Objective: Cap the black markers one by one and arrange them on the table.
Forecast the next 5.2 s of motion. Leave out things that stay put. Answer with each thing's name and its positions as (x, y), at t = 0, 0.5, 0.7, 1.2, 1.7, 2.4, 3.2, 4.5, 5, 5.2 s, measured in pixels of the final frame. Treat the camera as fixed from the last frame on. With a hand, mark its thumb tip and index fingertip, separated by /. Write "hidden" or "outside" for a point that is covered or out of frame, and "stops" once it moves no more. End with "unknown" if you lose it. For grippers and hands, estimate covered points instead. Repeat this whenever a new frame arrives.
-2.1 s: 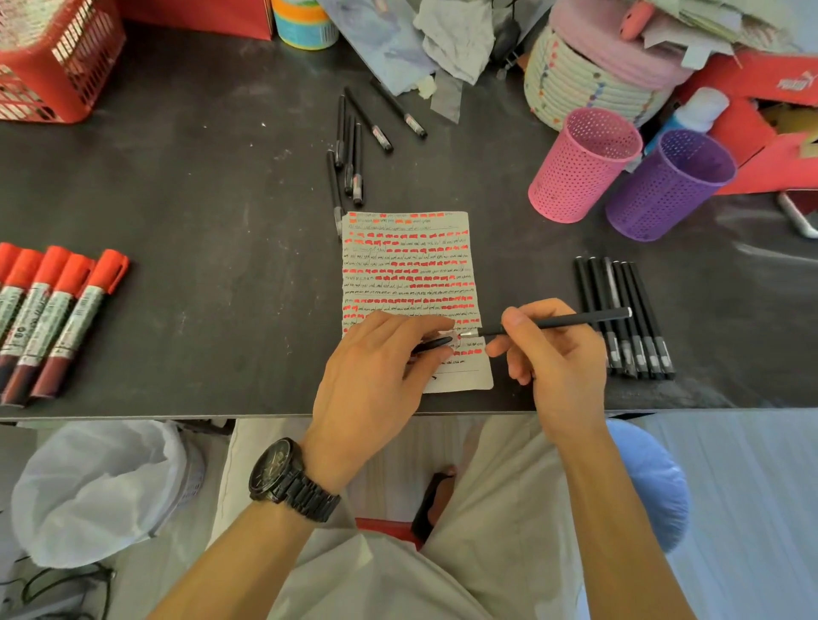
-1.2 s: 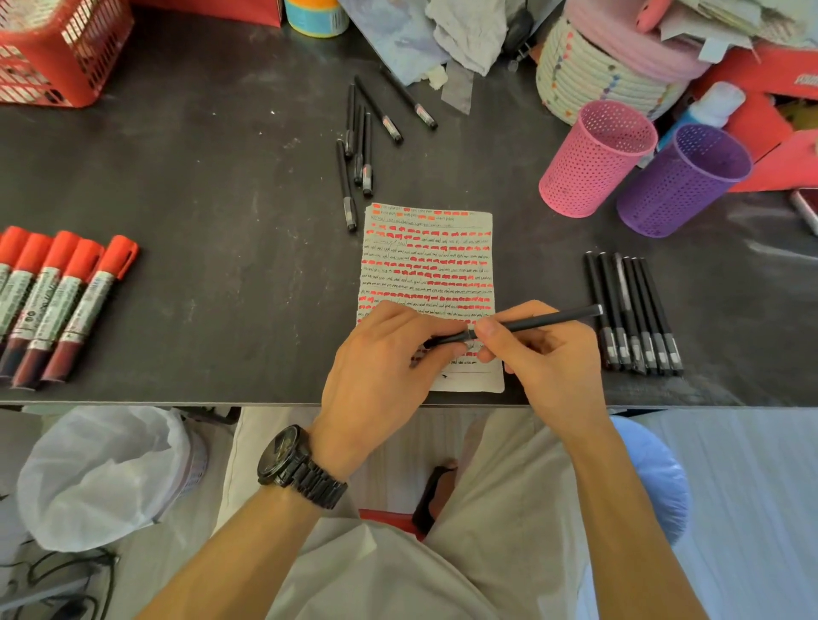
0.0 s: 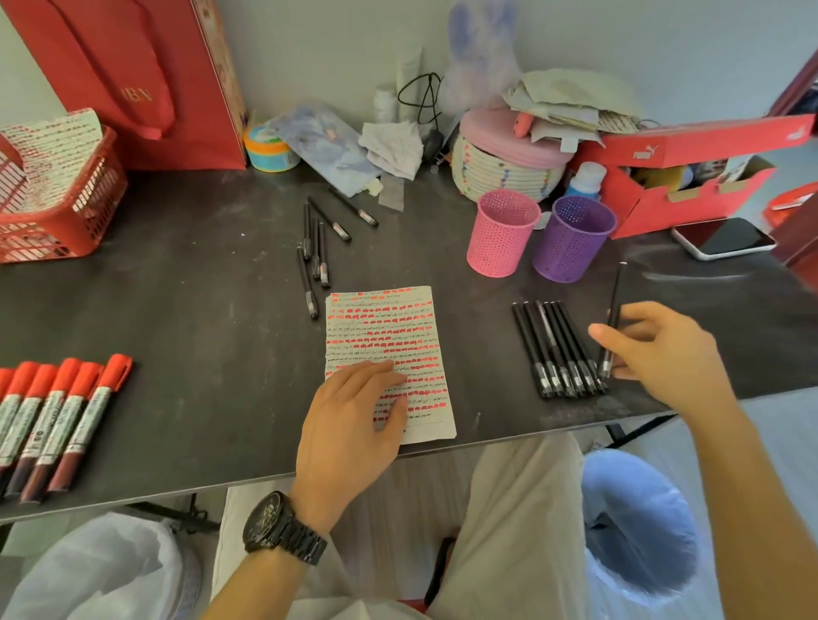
black marker pen: (612, 322) (582, 344) stops
black marker pen: (307, 283) (307, 283) (307, 283) (307, 283) (303, 270) (294, 324) (418, 427) (493, 367) (482, 375) (482, 375)
left hand: (401, 402)/(401, 378) (391, 418)/(388, 393) (386, 421)/(383, 397) (378, 402)/(382, 379) (323, 284)/(296, 291) (279, 329)/(304, 353) (384, 449)/(389, 463) (432, 426)/(388, 392) stops
right hand: (589, 325)/(604, 324) (589, 332)/(593, 338) (589, 336)/(592, 341) (438, 357)/(437, 336) (405, 372)/(410, 350) (423, 356)/(419, 341) (385, 440)/(371, 441) (439, 349)/(448, 374) (438, 376)/(458, 393) (435, 376)/(455, 394)

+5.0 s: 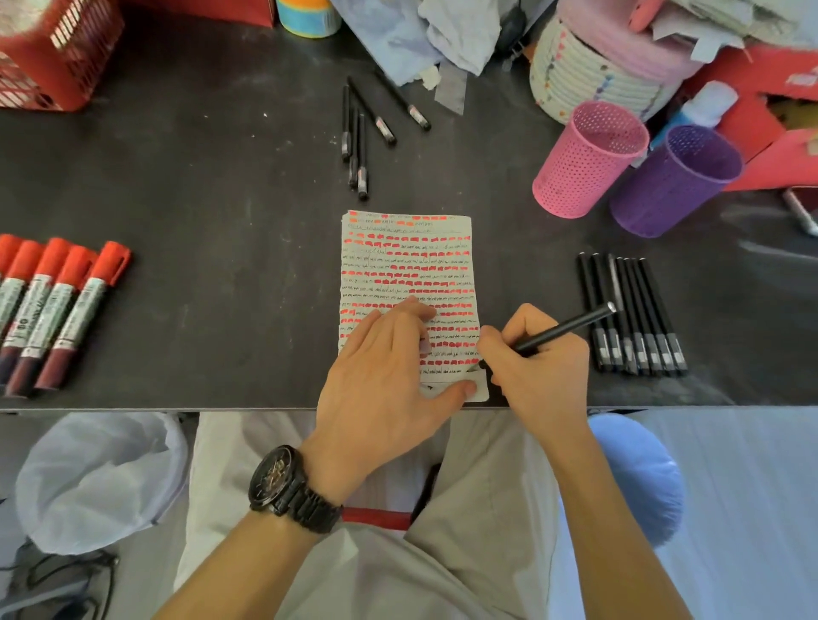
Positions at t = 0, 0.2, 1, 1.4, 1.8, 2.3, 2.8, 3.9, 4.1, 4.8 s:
black marker pen: (543, 337) (542, 338) (541, 340) (567, 328) (556, 301) (539, 307) (539, 312) (488, 327) (487, 326) (638, 300)
paper with red and black writing: (410, 304) (410, 304) (410, 304) (410, 304) (408, 311) (403, 315) (403, 316) (403, 316) (403, 316) (397, 324)
left hand: (470, 384)/(424, 336) (468, 383)/(424, 335) (470, 383)/(424, 341) (476, 385)/(430, 340) (448, 317)/(429, 319) (425, 308)/(434, 286) (433, 327)/(439, 307) (436, 340)/(445, 312) (437, 338)/(443, 319) (400, 301)/(417, 287)
right hand: (487, 329)/(507, 353) (483, 328)/(503, 353) (488, 329)/(507, 355) (504, 303)/(521, 339) (508, 289)/(505, 306) (518, 299)/(508, 303) (515, 307)/(505, 306) (465, 327)/(465, 309) (462, 325)/(462, 307) (604, 289)/(591, 296)

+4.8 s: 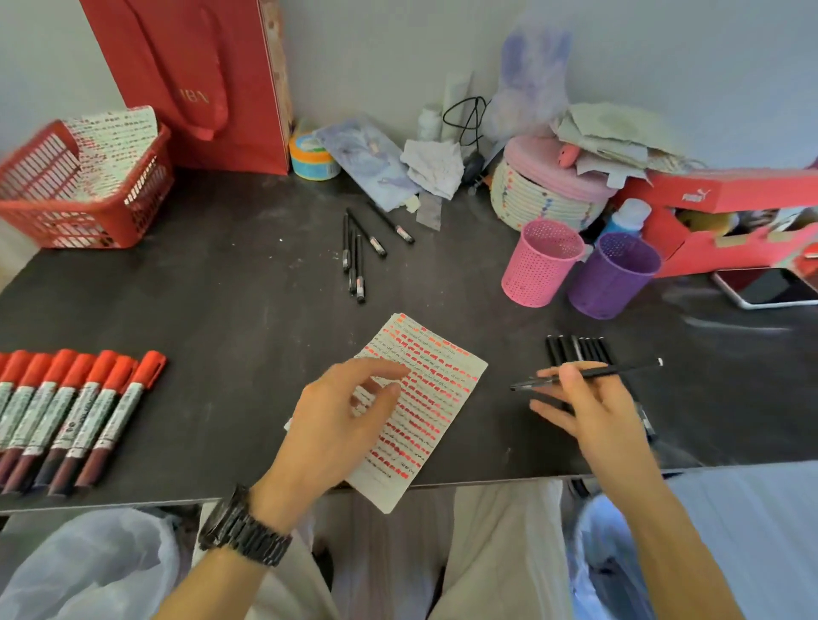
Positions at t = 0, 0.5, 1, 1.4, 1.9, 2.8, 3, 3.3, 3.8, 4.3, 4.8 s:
black marker pen: (588, 375) (655, 360) (627, 385) stops
black marker pen: (345, 243) (345, 243) (345, 243) (345, 243) (345, 243) (324, 247) (310, 253) (303, 282) (410, 392) (461, 479) (525, 429)
paper with red and black writing: (391, 408) (401, 401) (389, 390) stops
left hand: (393, 389)/(406, 376) (369, 420)/(367, 391) (370, 418)/(365, 389) (367, 414)/(363, 386) (363, 408)/(366, 388) (318, 261)/(312, 261) (292, 262)/(286, 255) (277, 309)/(286, 300) (362, 411)/(390, 447) (419, 487)/(409, 521) (432, 500)/(394, 497)
right hand: (563, 366)/(554, 373) (633, 362)/(668, 350) (633, 379)/(626, 371) (588, 369)/(584, 358) (427, 401)/(437, 371) (433, 395)/(428, 373) (431, 395)/(424, 370) (438, 394)/(431, 374) (465, 389)/(463, 372) (423, 492)/(413, 498) (497, 429)/(487, 433)

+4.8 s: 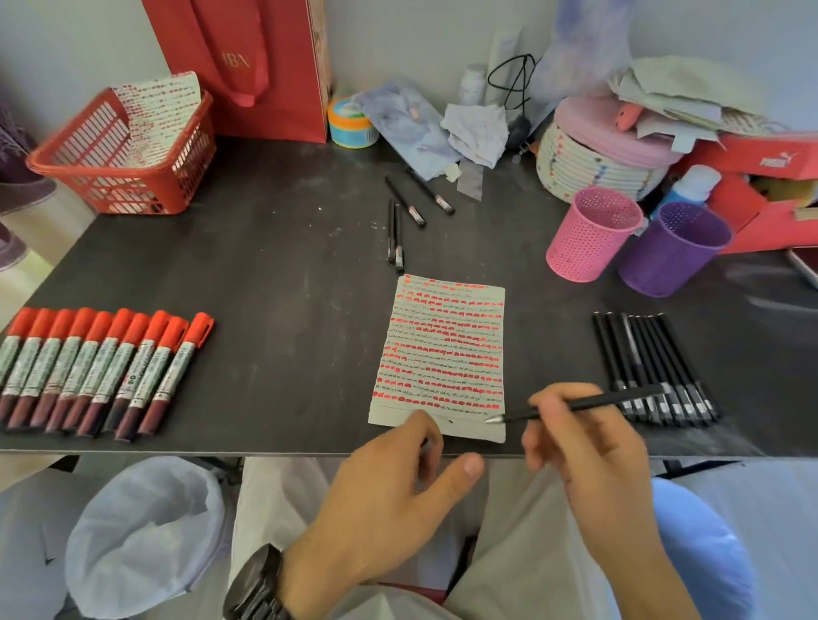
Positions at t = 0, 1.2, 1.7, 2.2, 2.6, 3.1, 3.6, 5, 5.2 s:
black marker pen: (578, 404) (550, 384) (540, 388) (541, 389) (543, 388) (560, 380) (561, 395) (495, 523) (484, 521)
left hand: (477, 468)/(435, 463) (477, 430)/(441, 403) (477, 428)/(440, 405) (478, 427)/(440, 406) (478, 428)/(441, 408) (480, 422)/(440, 398) (380, 406)/(408, 408) (410, 513)/(428, 497) (411, 518)/(425, 497)
right hand: (547, 402)/(535, 406) (497, 379)/(519, 401) (490, 379)/(511, 401) (494, 379)/(512, 402) (494, 379)/(513, 402) (504, 350)/(519, 381) (529, 364)/(518, 371) (475, 508)/(468, 509) (464, 504)/(459, 512)

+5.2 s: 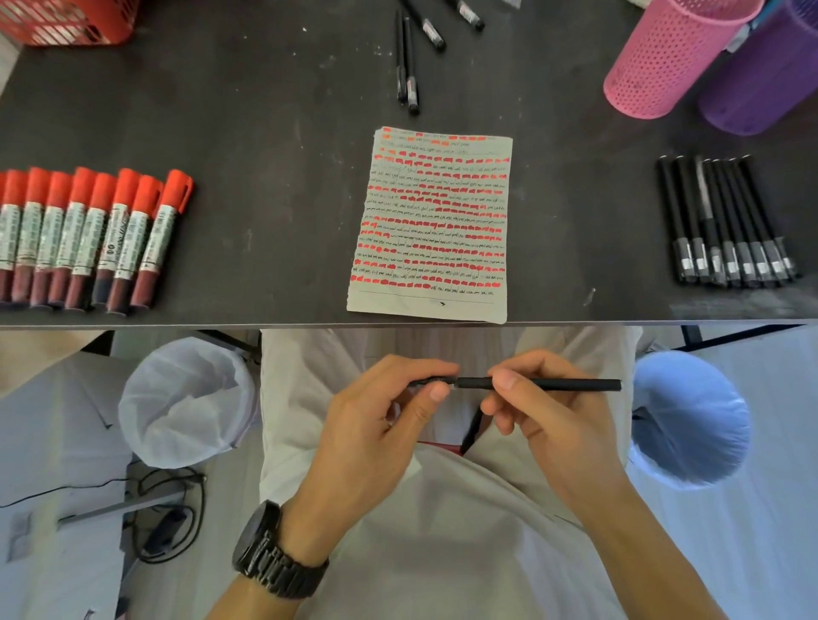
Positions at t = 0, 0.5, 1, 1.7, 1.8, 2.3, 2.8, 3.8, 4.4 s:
black marker pen: (521, 384) (515, 384) (774, 227) (775, 218) (771, 216) (763, 207) hidden hidden hidden
black marker pen: (400, 56) (400, 56) (400, 56) (400, 56) (400, 56) (400, 56) (400, 56) (390, 52) (361, 61)
left hand: (439, 382)/(454, 363) (456, 385)/(467, 364) (386, 217)/(398, 187) (392, 228)/(397, 198) (391, 226)/(397, 198) (389, 221)/(397, 191) (391, 220)/(399, 187) (391, 76)/(394, 60) (332, 73)/(318, 77)
right hand: (498, 368)/(491, 377) (497, 378)/(478, 377) (728, 228)/(703, 235) (778, 211)/(785, 213) (783, 208)/(783, 209) (773, 204)/(774, 193) (493, 241)/(499, 215) (488, 235)/(494, 207) (486, 240)/(494, 214)

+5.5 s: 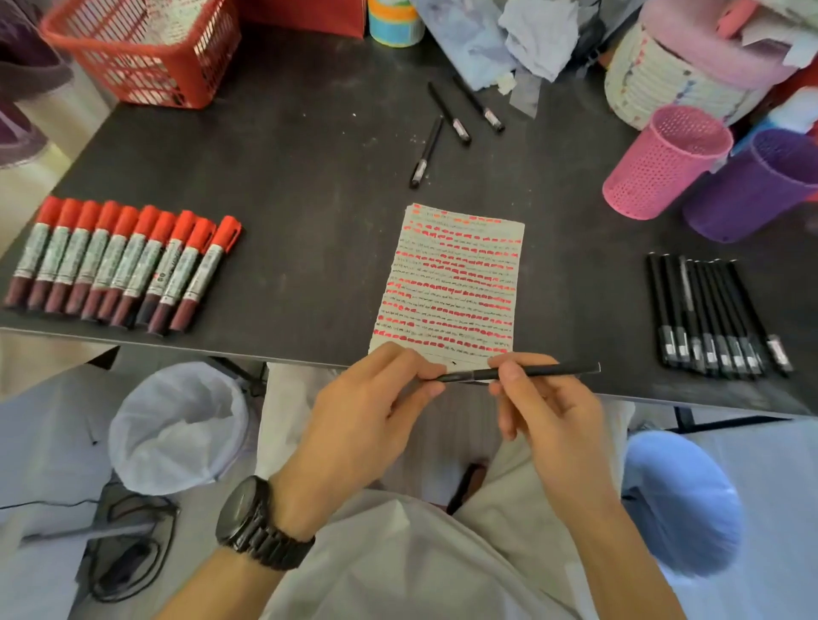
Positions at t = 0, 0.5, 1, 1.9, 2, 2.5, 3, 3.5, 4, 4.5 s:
black marker pen: (518, 372) (525, 431) (561, 415) (602, 322) (600, 324) (594, 326) (591, 325) (592, 323) (622, 311) (606, 308)
left hand: (439, 384)/(439, 374) (475, 424)/(476, 471) (497, 424)/(444, 468) (515, 359)/(477, 302) (515, 360)/(476, 303) (516, 358)/(475, 314) (517, 360)/(476, 311) (515, 359)/(475, 306) (504, 311)/(479, 293) (483, 308)/(485, 273)
right hand: (508, 364)/(490, 363) (475, 434)/(472, 433) (506, 419)/(513, 426) (547, 298)/(560, 333) (549, 306)/(564, 337) (539, 310)/(554, 339) (542, 311)/(558, 340) (544, 310)/(560, 339) (577, 273)/(578, 312) (576, 289)/(572, 299)

